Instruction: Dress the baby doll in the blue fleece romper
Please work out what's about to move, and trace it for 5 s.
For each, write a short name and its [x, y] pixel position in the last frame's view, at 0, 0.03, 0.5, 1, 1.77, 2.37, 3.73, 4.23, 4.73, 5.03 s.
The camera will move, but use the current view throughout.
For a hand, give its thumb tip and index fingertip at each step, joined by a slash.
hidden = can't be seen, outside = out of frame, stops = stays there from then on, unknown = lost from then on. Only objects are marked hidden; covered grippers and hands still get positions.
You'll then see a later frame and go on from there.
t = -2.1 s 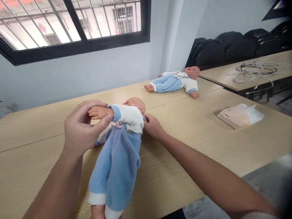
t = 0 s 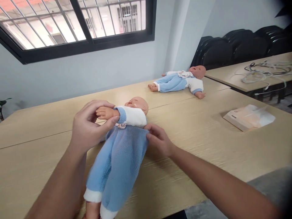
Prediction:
baby doll: [126, 134] [126, 134] [126, 134] [132, 133] [130, 138] [132, 142] [123, 140] [123, 140] [130, 135] [128, 135]
blue fleece romper: [121, 153] [121, 153] [121, 153] [120, 162] stops
left hand: [116, 116]/[113, 107] [116, 116]/[113, 107] [112, 115]/[109, 106] [150, 146]/[152, 136] outside/[93, 195] outside/[106, 191] outside/[110, 209] outside outside/[120, 217] outside/[141, 217]

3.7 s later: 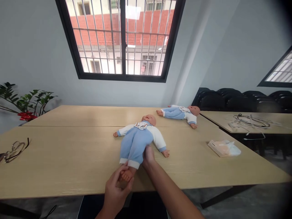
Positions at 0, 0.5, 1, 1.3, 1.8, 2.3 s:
left hand: [130, 177]/[128, 168] [127, 180]/[128, 171] [132, 179]/[134, 171] [145, 188]/[144, 176] [131, 168]/[133, 161] [122, 134]/[122, 129]

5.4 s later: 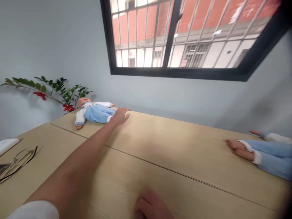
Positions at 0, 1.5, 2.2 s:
baby doll: [278, 155] [289, 165] [246, 173]
blue fleece romper: [276, 157] [276, 162] [244, 183]
left hand: [129, 115]/[131, 112] [194, 212]/[191, 217] [176, 189]/[171, 174]

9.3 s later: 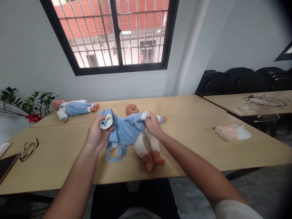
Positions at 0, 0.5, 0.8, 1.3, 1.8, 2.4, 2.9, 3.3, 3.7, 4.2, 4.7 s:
blue fleece romper: [124, 130] [142, 139] [145, 149] [142, 148] [142, 150] [142, 144] [142, 145] [144, 142] [145, 143] [152, 149] [158, 163]
right hand: [142, 115]/[140, 116] [169, 140]/[159, 136] [154, 138]/[146, 134] [136, 128]/[135, 128] [138, 135]/[136, 133] [138, 135]/[134, 132] [137, 139]/[131, 131] [140, 129]/[137, 125] [140, 137]/[133, 130] [143, 123]/[140, 133] [138, 147]/[146, 146]

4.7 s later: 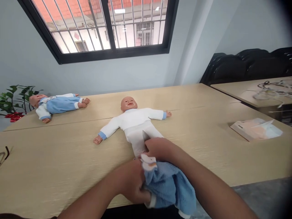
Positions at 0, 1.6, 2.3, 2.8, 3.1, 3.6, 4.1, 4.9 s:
baby doll: [135, 123] [137, 114] stops
blue fleece romper: [167, 182] [146, 163] [139, 148] [141, 151] [143, 152] [141, 143] [137, 141] [133, 145]
left hand: [154, 197]/[164, 184] [130, 144]/[131, 140] [123, 134]/[123, 132] [131, 141]/[133, 132] [137, 146]/[132, 136] [132, 137]/[129, 129] [122, 133]/[123, 136] [130, 135]/[124, 128]
right hand: [136, 157]/[147, 154] [137, 127]/[138, 127] [137, 126]/[137, 125] [142, 126]/[141, 125] unknown

